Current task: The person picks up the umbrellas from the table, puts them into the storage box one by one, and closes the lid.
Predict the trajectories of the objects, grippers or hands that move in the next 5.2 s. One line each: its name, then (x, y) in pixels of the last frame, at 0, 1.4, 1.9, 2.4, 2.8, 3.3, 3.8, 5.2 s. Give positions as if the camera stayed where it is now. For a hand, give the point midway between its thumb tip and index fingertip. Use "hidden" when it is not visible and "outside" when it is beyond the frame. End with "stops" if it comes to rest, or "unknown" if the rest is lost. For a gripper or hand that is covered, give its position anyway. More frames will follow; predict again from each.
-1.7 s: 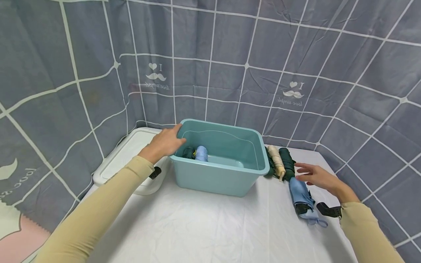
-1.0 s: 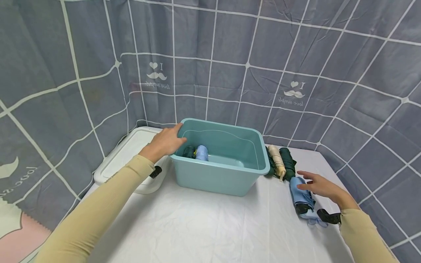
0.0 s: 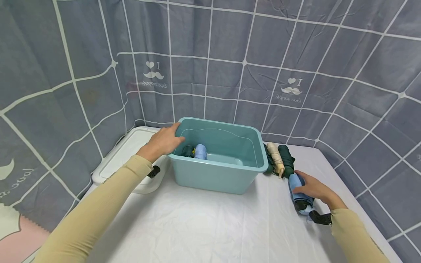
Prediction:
light blue folded umbrella: (301, 194) (300, 178) (296, 166) (290, 155) (282, 147) (271, 139) (257, 136) (230, 141)
right hand: (292, 181) (292, 162) (289, 151) (283, 140) (275, 131) (264, 122) (249, 120) (219, 129)

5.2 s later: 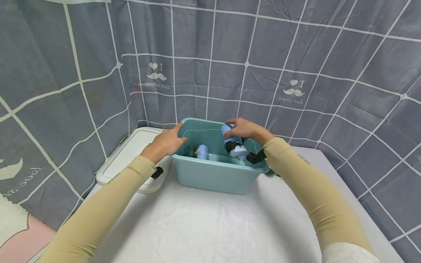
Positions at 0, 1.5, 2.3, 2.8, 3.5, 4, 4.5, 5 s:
light blue folded umbrella: (233, 142) (218, 152) (214, 155) stops
right hand: (222, 130) (208, 145) (208, 150) (207, 149) (210, 144) (217, 141) (231, 137) (246, 133)

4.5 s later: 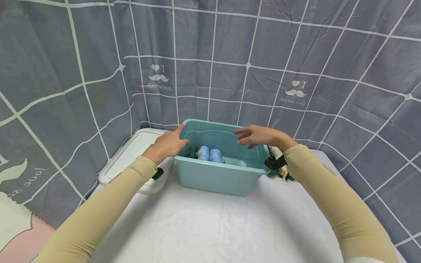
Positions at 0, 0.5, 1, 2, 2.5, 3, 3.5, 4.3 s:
right hand: (233, 138) (248, 134) (260, 131) (281, 139) (286, 144) (290, 149) (292, 154) (289, 158)

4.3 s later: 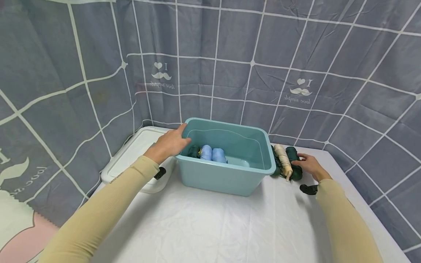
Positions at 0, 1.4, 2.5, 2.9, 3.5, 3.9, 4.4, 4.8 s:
dark green folded umbrella: (294, 162) (295, 162) (302, 160) (301, 155) (298, 145) (290, 141) (278, 139) (268, 139)
right hand: (294, 158) (294, 158) (303, 154) (302, 149) (299, 138) (290, 134) (276, 131) (265, 131)

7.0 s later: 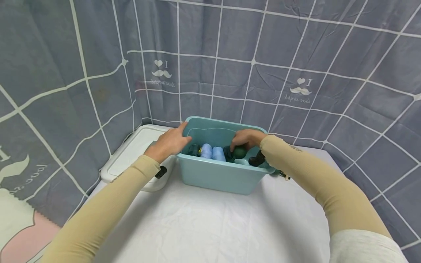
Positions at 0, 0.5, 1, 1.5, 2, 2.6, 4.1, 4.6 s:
right hand: (228, 150) (227, 157) (228, 157) (228, 159) (231, 151) (239, 140) (275, 132) (278, 139)

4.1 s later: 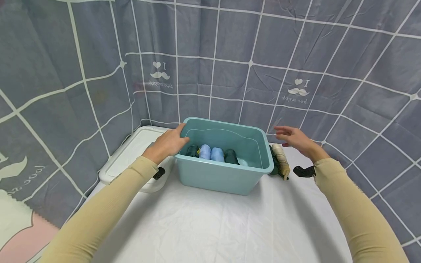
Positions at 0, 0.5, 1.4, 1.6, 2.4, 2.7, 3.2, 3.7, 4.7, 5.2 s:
cream folded umbrella: (282, 160) (282, 160) (281, 159) (281, 159) (282, 160) (284, 160) (287, 160) (289, 152) (281, 136) (273, 135)
right hand: (273, 132) (276, 139) (278, 151) (278, 152) (279, 153) (283, 154) (287, 154) (289, 145) (281, 127) (271, 124)

